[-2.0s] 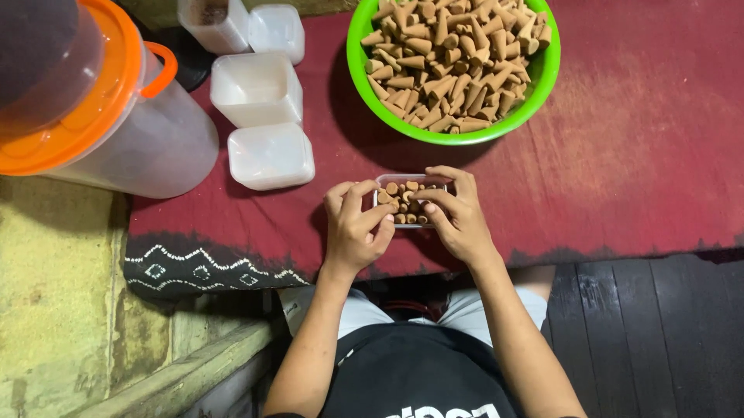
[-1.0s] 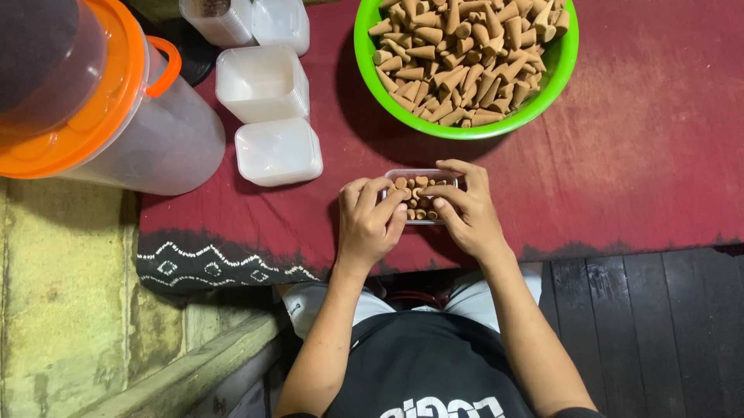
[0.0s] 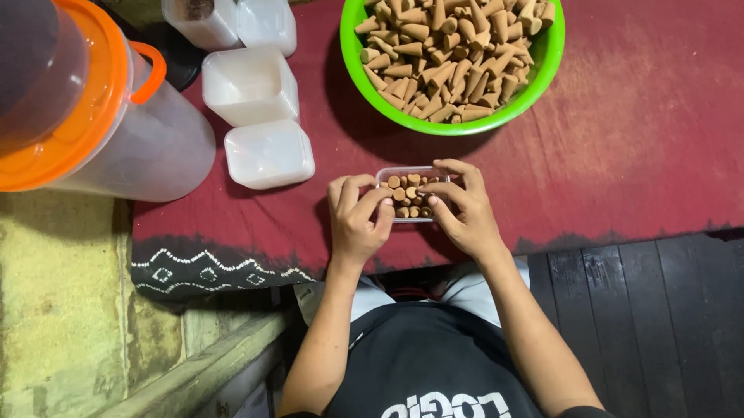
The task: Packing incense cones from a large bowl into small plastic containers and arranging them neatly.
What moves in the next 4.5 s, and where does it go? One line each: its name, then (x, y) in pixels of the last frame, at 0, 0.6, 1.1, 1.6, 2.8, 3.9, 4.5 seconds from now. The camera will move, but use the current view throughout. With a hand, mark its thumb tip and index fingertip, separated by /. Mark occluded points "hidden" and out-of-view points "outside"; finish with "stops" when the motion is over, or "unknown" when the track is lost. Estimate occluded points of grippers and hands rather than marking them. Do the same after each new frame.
left hand: (385, 196)/(388, 196) (388, 198)/(390, 195) (398, 197)/(400, 184) (398, 199)/(396, 190) (386, 197)/(382, 194) (384, 201)/(393, 192) (384, 195)/(385, 189)
right hand: (432, 197)/(423, 189) (436, 192)/(427, 189) (421, 200)/(416, 188) (417, 202)/(417, 187) (416, 199)/(412, 188) (409, 201)/(415, 189) (406, 198)/(415, 189)

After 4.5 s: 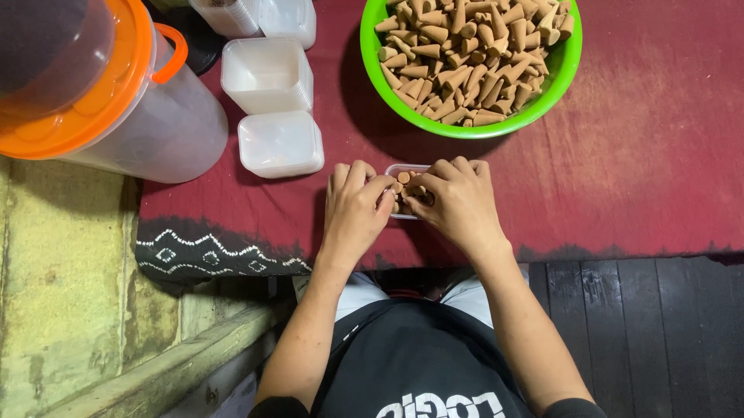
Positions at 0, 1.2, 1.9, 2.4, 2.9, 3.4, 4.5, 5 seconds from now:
left hand: (389, 193)/(391, 187) (397, 198)/(391, 190) (390, 187)/(394, 184) (387, 194)/(391, 183) (388, 199)/(386, 196) (400, 203)/(402, 192) (395, 211)/(391, 187) (401, 220)/(391, 175)
right hand: (410, 198)/(420, 190) (414, 198)/(418, 188) (412, 198)/(418, 190) (412, 202)/(415, 186) (454, 175)/(444, 166) (452, 184)/(446, 177) (427, 210)/(421, 189) (431, 209)/(425, 179)

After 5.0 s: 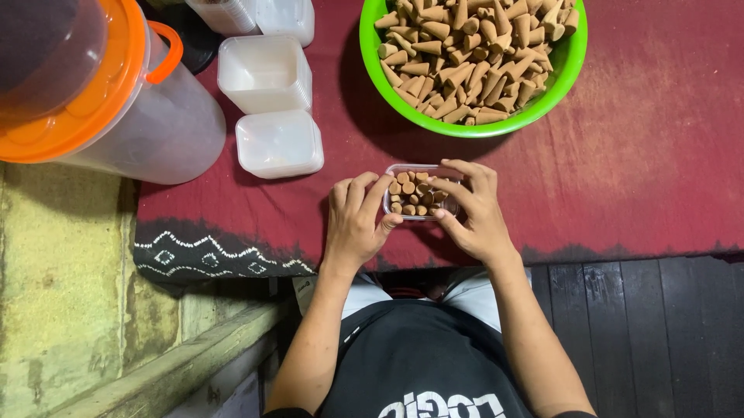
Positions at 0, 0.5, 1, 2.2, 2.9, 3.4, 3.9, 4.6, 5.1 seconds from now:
tan incense cone: hidden hidden hidden hidden (439, 127) (434, 172) (434, 183) stops
left hand: (403, 222)/(392, 176) (372, 193)/(365, 201) (371, 180)/(372, 197) (455, 88)/(444, 77) (433, 137)/(429, 123) (433, 179)/(425, 171) (429, 187)/(420, 181) stops
right hand: (433, 211)/(428, 181) (463, 184)/(475, 186) (489, 173)/(485, 177) (469, 81)/(469, 65) (458, 136)/(450, 129) (446, 184)/(441, 173) (446, 191)/(441, 180) stops

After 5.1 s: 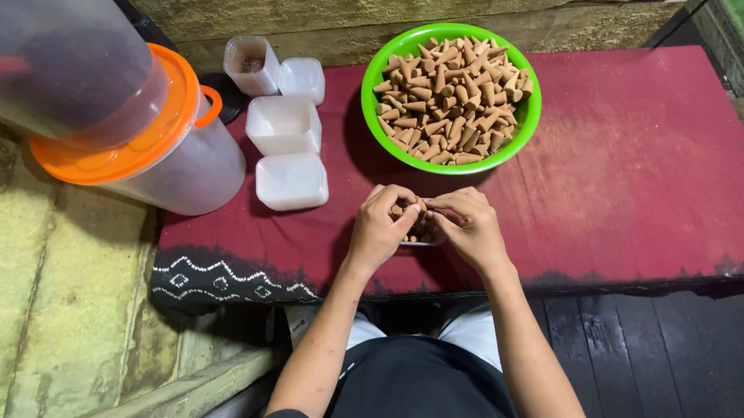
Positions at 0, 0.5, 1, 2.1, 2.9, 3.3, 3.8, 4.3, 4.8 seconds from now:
left hand: (417, 207)/(413, 204) (419, 213)/(420, 211) (429, 217)/(428, 214) (402, 222)/(407, 219) (414, 235)/(409, 221) (409, 236)/(408, 213) (418, 256)/(415, 219) (360, 199)/(364, 213) (375, 203)/(369, 211)
right hand: (429, 213)/(426, 206) (445, 207)/(437, 200) (444, 211)/(437, 204) (440, 219)/(431, 214) (441, 211)/(430, 211) (446, 216)/(435, 217) (450, 219)/(437, 221) (456, 204)/(452, 191) (462, 204)/(455, 192)

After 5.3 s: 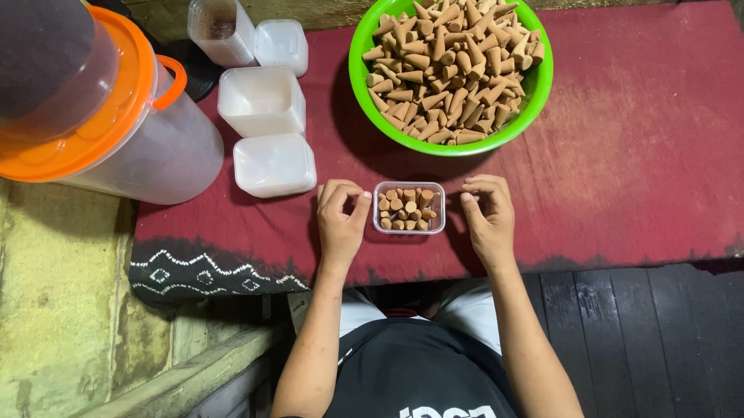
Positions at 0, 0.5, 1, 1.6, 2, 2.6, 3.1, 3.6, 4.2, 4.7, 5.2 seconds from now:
tan incense cone: hidden hidden hidden hidden hidden (439, 106) (433, 156) (423, 179) (420, 198) (426, 204) (426, 204)
left hand: (365, 193)/(362, 202) (357, 192)/(359, 199) (390, 117)/(396, 127) (446, 103)/(436, 104) (436, 101)/(425, 108) (426, 106)/(427, 110) (429, 164)/(422, 138) (417, 182)/(413, 171) (416, 200)/(417, 192) (424, 210)/(426, 202) (418, 208)/(421, 200)
right hand: (466, 190)/(465, 186) (494, 178)/(476, 187) (492, 116)/(480, 127) (468, 108)/(463, 99) (455, 114)/(462, 105) (455, 108)/(453, 92) (443, 153)/(448, 141) (433, 185)/(434, 178) (438, 194)/(433, 186) (445, 192)/(433, 184) (444, 195)/(433, 187)

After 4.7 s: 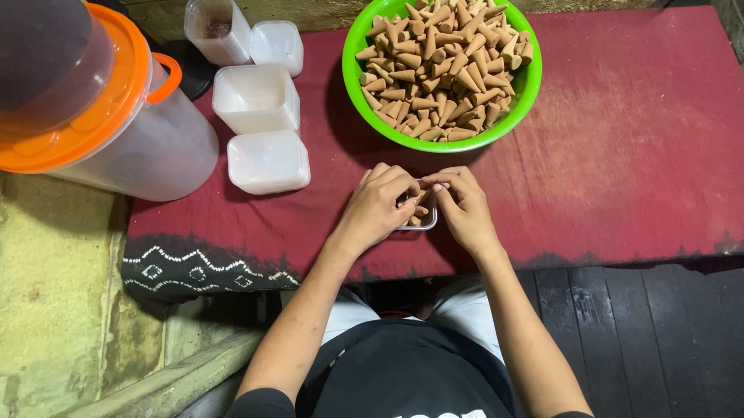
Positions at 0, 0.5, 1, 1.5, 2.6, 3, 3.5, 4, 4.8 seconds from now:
tan incense cone: (417, 197) (417, 198) (410, 198) (400, 204) stops
left hand: (415, 203)/(417, 195) (409, 202)/(412, 194) (396, 196)/(409, 198) (381, 214)/(393, 213) (388, 210)/(395, 203) (398, 211)/(399, 196) (393, 214)/(396, 203) (389, 214)/(391, 196) (348, 194)/(350, 204)
right hand: (436, 186)/(424, 178) (435, 189)/(424, 181) (433, 194)/(422, 188) (427, 200)/(416, 193) (426, 200)/(415, 196) (425, 201)/(414, 198) (427, 200)/(416, 196) (426, 201)/(415, 197) (436, 194)/(431, 174)

